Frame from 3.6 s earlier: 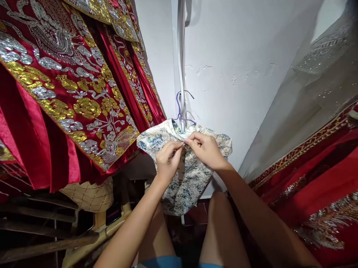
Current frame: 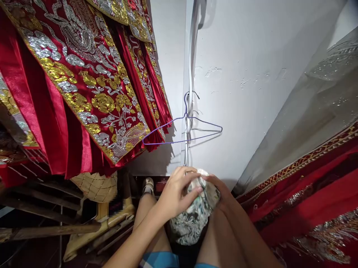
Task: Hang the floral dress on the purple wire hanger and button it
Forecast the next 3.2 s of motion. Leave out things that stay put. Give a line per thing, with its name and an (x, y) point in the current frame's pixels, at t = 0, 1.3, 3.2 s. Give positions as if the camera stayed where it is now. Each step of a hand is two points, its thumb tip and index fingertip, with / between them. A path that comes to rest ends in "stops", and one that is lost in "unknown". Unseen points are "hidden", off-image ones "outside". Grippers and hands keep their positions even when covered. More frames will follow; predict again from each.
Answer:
floral dress: (193, 214) (187, 177) (190, 175)
left hand: (201, 189)/(204, 176) (153, 163)/(150, 167) (154, 134)/(152, 138)
right hand: (202, 175)/(200, 184) (219, 152)/(213, 149) (237, 137)/(224, 136)

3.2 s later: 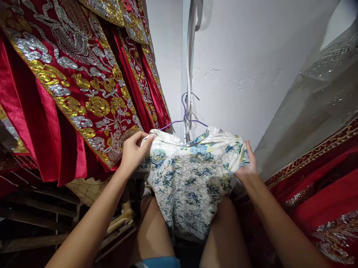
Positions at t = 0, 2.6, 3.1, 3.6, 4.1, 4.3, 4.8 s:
floral dress: (190, 177) (193, 174) (190, 165) (194, 171) (193, 168) stops
left hand: (153, 136)/(150, 140) (170, 178)/(160, 172) (191, 170)/(185, 169) (189, 166)/(188, 168) (190, 167)/(188, 169) (189, 165)/(188, 167) (196, 187)/(194, 194)
right hand: (237, 138)/(223, 136) (235, 138)/(230, 141) (231, 138)/(230, 142) (235, 135)/(232, 139) (232, 138)/(230, 140) (233, 138)/(230, 140) (237, 168)/(240, 164)

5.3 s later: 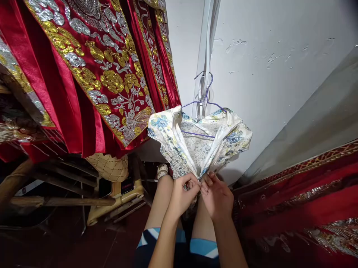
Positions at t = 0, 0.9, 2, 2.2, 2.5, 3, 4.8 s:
left hand: (200, 184)/(199, 189) (201, 183)/(200, 191) (201, 181)/(202, 184) (203, 181)/(202, 182) (204, 184)/(200, 183) (201, 181)/(192, 184) unknown
right hand: (215, 177)/(213, 178) (212, 183)/(214, 185) (204, 181)/(203, 183) (201, 184)/(200, 177) (203, 183)/(202, 183) (205, 142)/(204, 142) (209, 171)/(208, 173)

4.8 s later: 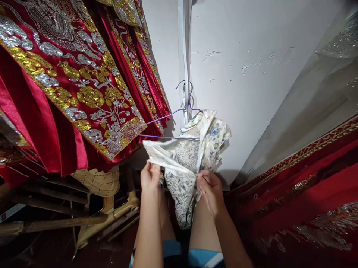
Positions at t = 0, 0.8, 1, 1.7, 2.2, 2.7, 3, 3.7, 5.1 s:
floral dress: (189, 162) (209, 199) (209, 201) (188, 209) (193, 187) (180, 181) (185, 177) (184, 167) (190, 161)

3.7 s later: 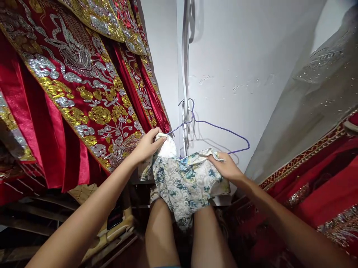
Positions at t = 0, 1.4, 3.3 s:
floral dress: (185, 181) (190, 175) (173, 176)
left hand: (166, 139)/(163, 141) (153, 142)/(151, 147) unknown
right hand: (205, 157)/(212, 165) (248, 143)/(229, 148) (193, 199)/(193, 210)

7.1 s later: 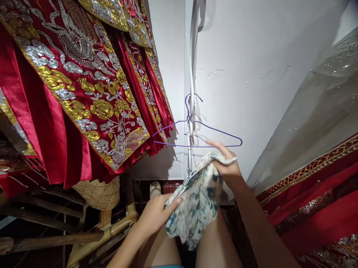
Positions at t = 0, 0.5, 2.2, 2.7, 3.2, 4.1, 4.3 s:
floral dress: (196, 201) (183, 183) (198, 165) (148, 215) (195, 177) (177, 171) (176, 172)
purple wire hanger: (192, 130) (192, 130) (187, 117) (127, 175) (203, 116) (190, 123) (190, 123)
left hand: (181, 201)/(173, 213) (154, 167)/(159, 166) (164, 131)/(156, 141) (145, 133)/(157, 157) unknown
right hand: (208, 159)/(204, 148) (214, 152)/(220, 157) (258, 119)/(240, 124) (200, 169)/(196, 163) (266, 141)/(259, 144) (205, 189)/(204, 198) (200, 187)/(206, 203)

